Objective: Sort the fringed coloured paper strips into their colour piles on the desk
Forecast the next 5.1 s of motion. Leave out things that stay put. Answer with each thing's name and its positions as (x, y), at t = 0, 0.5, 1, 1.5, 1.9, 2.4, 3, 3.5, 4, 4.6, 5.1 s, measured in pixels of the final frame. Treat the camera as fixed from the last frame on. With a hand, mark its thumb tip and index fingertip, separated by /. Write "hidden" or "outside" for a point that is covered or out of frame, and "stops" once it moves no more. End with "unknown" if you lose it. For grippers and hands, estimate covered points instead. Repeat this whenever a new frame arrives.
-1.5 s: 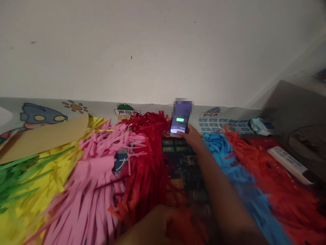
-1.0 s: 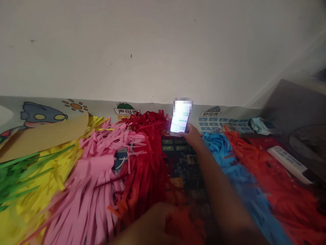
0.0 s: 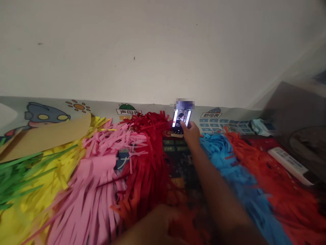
orange fringed paper strip: (182, 223) outside (169, 226) (169, 226) (169, 226) (164, 213) (165, 211) (172, 203) (180, 219) (184, 226) (178, 225)
left hand: outside/(192, 240) (185, 234)/(184, 225) (210, 189)/(200, 161) (219, 155)/(218, 157) (232, 159)/(241, 169) (167, 205)/(158, 204) (166, 236)/(160, 219) outside outside/(186, 244) outside outside
right hand: (183, 120)/(184, 123) (221, 106)/(207, 109) (218, 101)/(206, 105) (232, 105)/(224, 107) (234, 101)/(221, 103) (207, 138)/(209, 141) (176, 227)/(170, 207) outside outside outside/(218, 223) outside

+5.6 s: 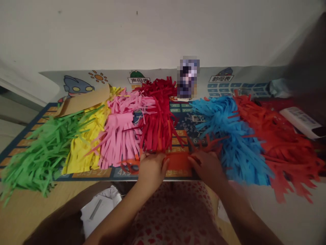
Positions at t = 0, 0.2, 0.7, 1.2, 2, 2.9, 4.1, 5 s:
orange fringed paper strip: (178, 162) (178, 162) (178, 163) (179, 161) (183, 154) (176, 158) (177, 154) (175, 153)
left hand: (167, 159)/(165, 161) (167, 158)/(164, 161) (166, 157)/(164, 160) (173, 167)/(172, 167) (168, 162)/(171, 159) (165, 156)/(162, 160) (172, 159)/(172, 157) (162, 153)/(164, 152)
right hand: (190, 156)/(191, 160) (189, 154)/(191, 159) (188, 154)/(191, 158) (187, 168)/(185, 167) (207, 154)/(199, 149) (187, 154)/(193, 158) (183, 156)/(185, 156) (188, 151)/(190, 150)

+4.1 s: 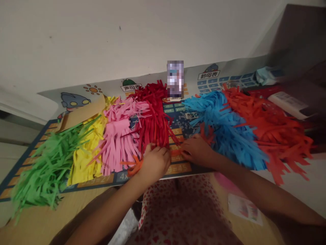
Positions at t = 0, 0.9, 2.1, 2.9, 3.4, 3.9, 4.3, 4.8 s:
orange fringed paper strip: (176, 152) (174, 151) (173, 152) (173, 146) (185, 182) (167, 185) (156, 190) (157, 196)
left hand: (170, 157)/(170, 156) (161, 153)/(163, 152) (162, 152)/(161, 153) (171, 152)/(172, 152) (167, 166)/(172, 162) (168, 169)/(172, 166) (154, 162)/(157, 167) (164, 165)/(166, 168)
right hand: (181, 153)/(183, 153) (185, 148)/(187, 146) (184, 148)/(186, 147) (175, 151)/(176, 153) (172, 167)/(173, 168) (168, 168)/(171, 165) (186, 135)/(185, 134) (173, 162)/(171, 162)

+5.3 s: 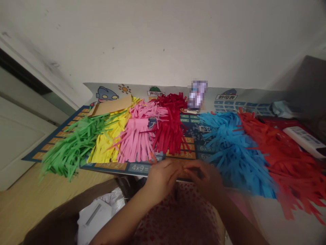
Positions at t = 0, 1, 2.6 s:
orange fringed paper strip: (176, 178) (173, 173) (170, 190)
right hand: (186, 169)/(185, 169) (186, 169)/(186, 169) (182, 169)/(178, 169)

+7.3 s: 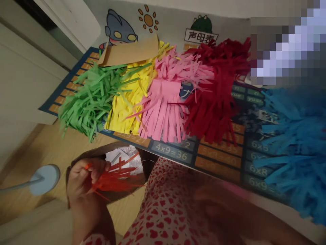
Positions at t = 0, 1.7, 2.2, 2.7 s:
orange fringed paper strip: (111, 180) hidden hidden (199, 198)
thin pale string: hidden (251, 204) (281, 231) (244, 195)

